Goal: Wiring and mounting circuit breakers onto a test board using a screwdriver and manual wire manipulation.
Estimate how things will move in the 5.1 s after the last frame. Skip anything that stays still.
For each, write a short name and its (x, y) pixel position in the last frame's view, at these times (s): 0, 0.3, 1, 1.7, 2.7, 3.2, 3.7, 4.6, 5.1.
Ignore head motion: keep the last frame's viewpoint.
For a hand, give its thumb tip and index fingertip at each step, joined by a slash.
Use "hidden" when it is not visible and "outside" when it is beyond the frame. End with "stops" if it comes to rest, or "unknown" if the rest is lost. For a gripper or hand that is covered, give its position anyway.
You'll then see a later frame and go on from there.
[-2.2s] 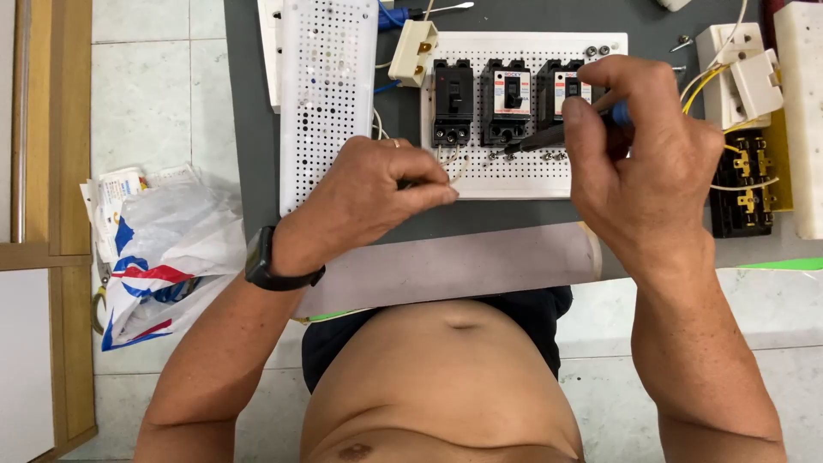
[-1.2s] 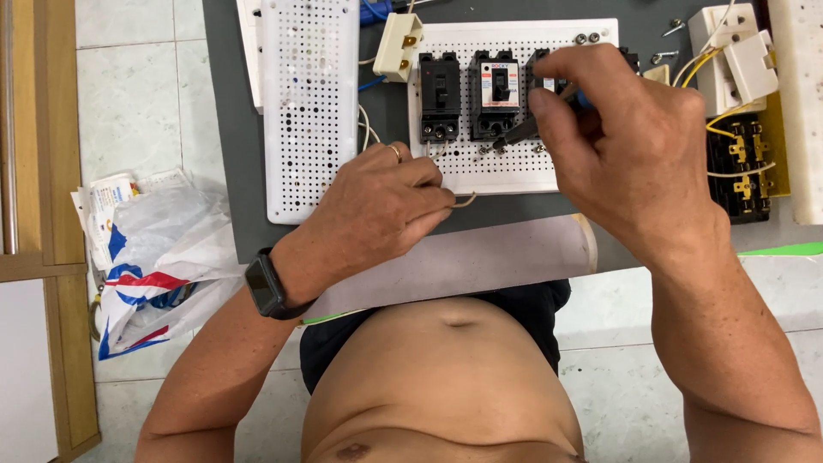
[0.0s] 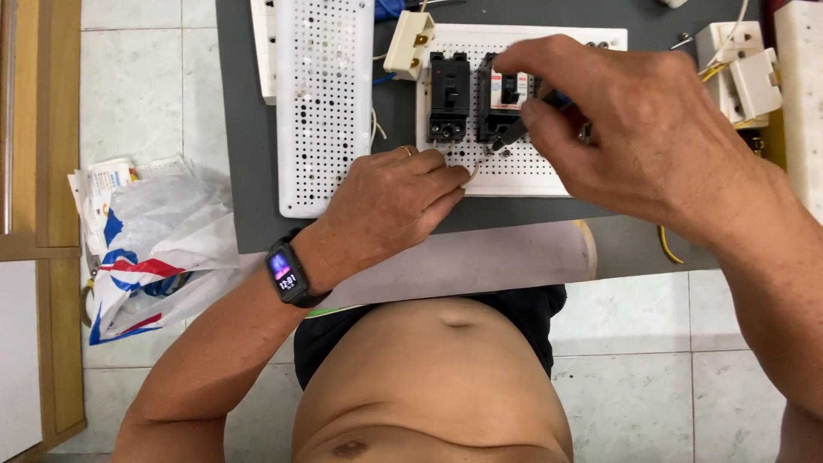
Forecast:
black screwdriver with blue cap: (525, 122) (533, 114) (519, 125) (527, 130) (514, 126) (520, 129) (531, 129) (574, 143) (562, 141)
short white jumper wire: (471, 175) (468, 171) (471, 165) (456, 167) (421, 163) (433, 166) (440, 167) (476, 161) (472, 159)
left hand: (460, 186)/(463, 177) (456, 181)/(454, 177) (434, 166)/(439, 195) (449, 180)/(473, 186) (451, 205)/(393, 240) (450, 242)/(463, 203) (452, 193)/(411, 218) (448, 175)/(439, 203) (446, 172)/(443, 202)
right hand: (543, 99)/(508, 63) (511, 103)/(506, 68) (538, 87)/(510, 61) (545, 108)/(505, 67) (542, 114)/(492, 61) (550, 116)/(494, 64) (547, 100)/(535, 67) (588, 114)/(588, 85) (581, 113)/(578, 67)

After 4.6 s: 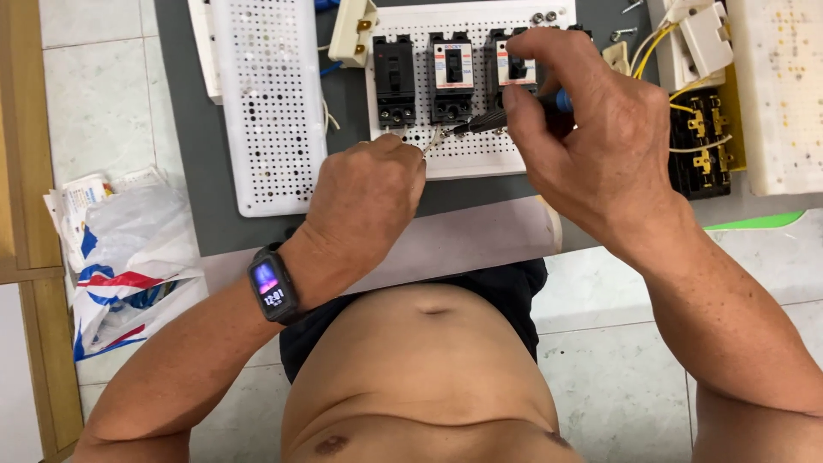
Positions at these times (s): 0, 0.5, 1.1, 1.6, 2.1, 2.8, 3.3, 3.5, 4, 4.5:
black screwdriver with blue cap: (512, 116) (498, 115) (474, 105) (464, 103) (480, 105) (532, 73) (511, 79) (511, 78) (517, 80) (502, 89)
left hand: (405, 161)/(398, 190) (402, 158)/(402, 189) (404, 141)/(412, 168) (411, 142)/(414, 163) (414, 143)/(415, 165) (414, 143)/(417, 163) (417, 143)/(418, 164) (418, 143)/(419, 162) (406, 141)/(416, 165) (415, 139)/(418, 161)
right hand: (522, 85)/(516, 55) (515, 85)/(502, 37) (451, 79)/(449, 56) (446, 104)/(434, 43) (469, 108)/(452, 56) (531, 54)/(543, 55) (515, 68)/(521, 66) (516, 67)/(522, 65) (507, 61)/(526, 72) (485, 68)/(513, 78)

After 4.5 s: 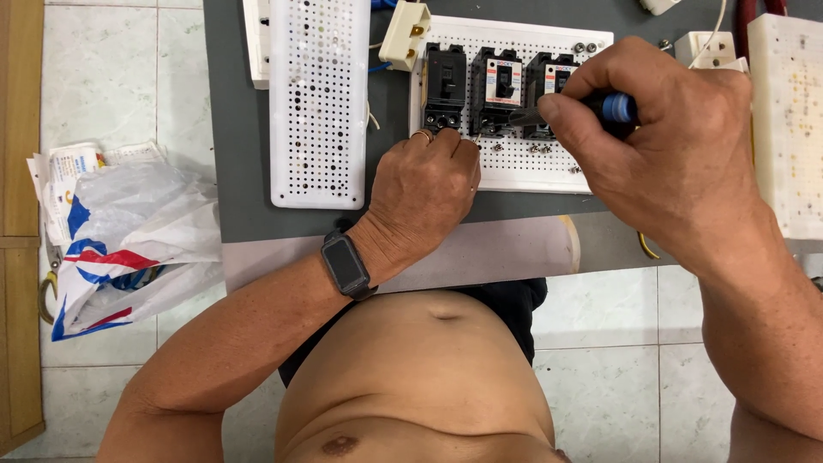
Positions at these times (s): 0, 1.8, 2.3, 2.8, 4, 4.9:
black screwdriver with blue cap: (566, 113) (518, 87) (521, 90) (533, 71) (523, 83) (527, 85)
left hand: (455, 149)/(456, 170) (433, 159)/(452, 176) (436, 159)/(456, 176) (437, 158)/(457, 176) (443, 157)/(459, 176) (447, 154)/(459, 176)
right hand: (552, 91)/(580, 104) (489, 57)/(517, 41) (519, 66)/(493, 31) (524, 67)/(494, 14) (520, 67)/(485, 30) (539, 78)/(485, 47)

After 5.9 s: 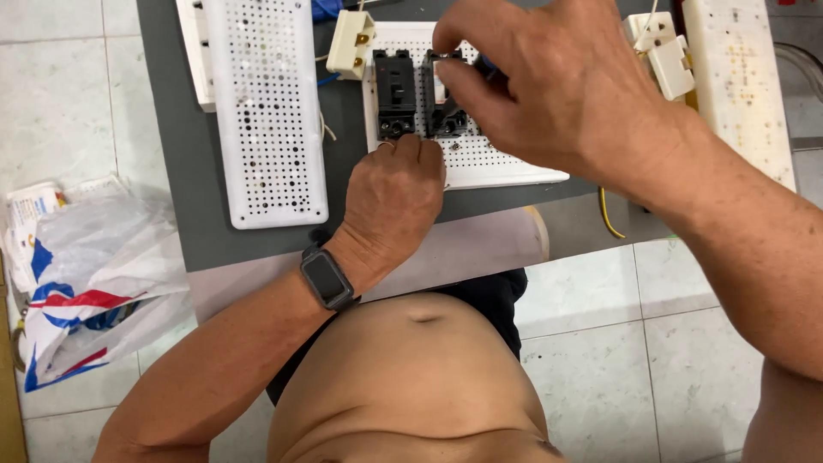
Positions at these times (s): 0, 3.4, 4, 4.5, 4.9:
black screwdriver with blue cap: (473, 77) hidden (671, 152) (599, 168) (594, 174)
short white jumper wire: hidden hidden (388, 148) (448, 136) (497, 126)
left hand: (410, 159)/(424, 178) (415, 161)/(426, 183) (381, 158)/(381, 147) (461, 156)/(466, 139) (496, 139)/(493, 143)

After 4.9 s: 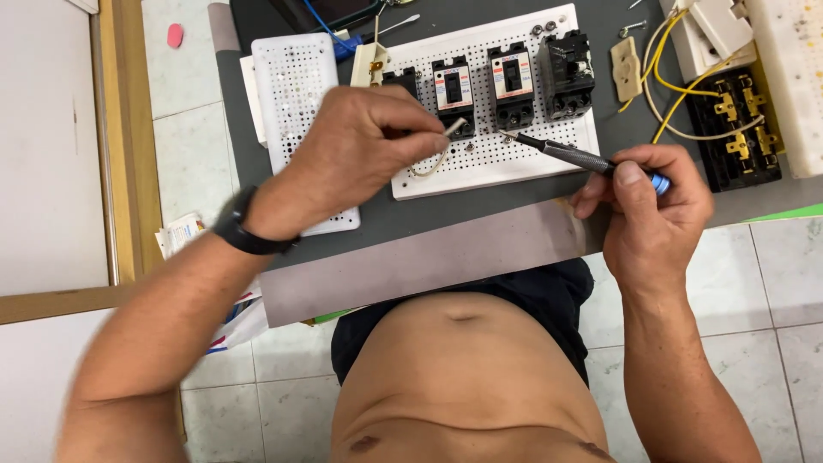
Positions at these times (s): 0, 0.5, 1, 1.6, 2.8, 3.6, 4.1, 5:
black screwdriver with blue cap: (586, 159) (580, 163) (572, 168) (626, 196) (521, 180) (520, 120) (487, 123) (446, 130)
short white jumper wire: (450, 129) (450, 185) (447, 173) (445, 159) (480, 179) (457, 164) (456, 165) hidden
left hand: (451, 141)/(450, 144) (447, 182)/(431, 197) (404, 170)/(395, 186) (417, 185)/(433, 163) (465, 183)/(461, 188) (437, 175)/(436, 212) (438, 175)/(434, 209) (438, 217)/(447, 225)
right hand: (622, 163)/(621, 164) (609, 167)/(614, 168) (601, 170)/(602, 173) (608, 178)/(602, 183) (492, 175)/(490, 173) (509, 73)/(543, 34) (482, 85)/(491, 61) (443, 94)/(418, 88)

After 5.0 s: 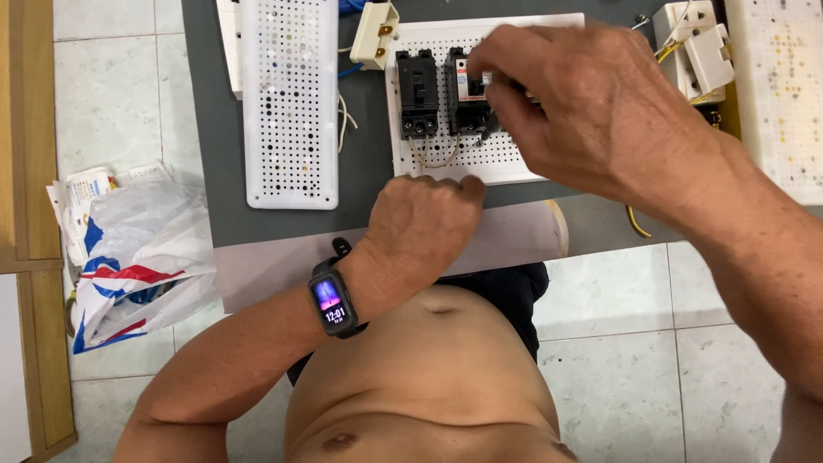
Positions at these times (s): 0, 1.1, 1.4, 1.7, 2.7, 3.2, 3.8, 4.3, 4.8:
black screwdriver with blue cap: (495, 118) (489, 102) (485, 94) (490, 92) (510, 85) (493, 75) (458, 116) (448, 128) hidden
left hand: (437, 208)/(449, 218) (475, 200)/(459, 223) (469, 194)/(454, 217) (449, 194)/(451, 209) (434, 184)/(441, 194) (427, 186)/(439, 180) (418, 183)/(434, 184) (420, 185)/(434, 185) (419, 190)/(437, 189)
right hand: (501, 78)/(473, 67) (468, 48)/(463, 70) (481, 44)/(468, 79) outside/(467, 30) (472, 10)/(498, 89) (482, 4)/(501, 61) outside/(483, 10) outside/(489, 71) outside/(509, 68)

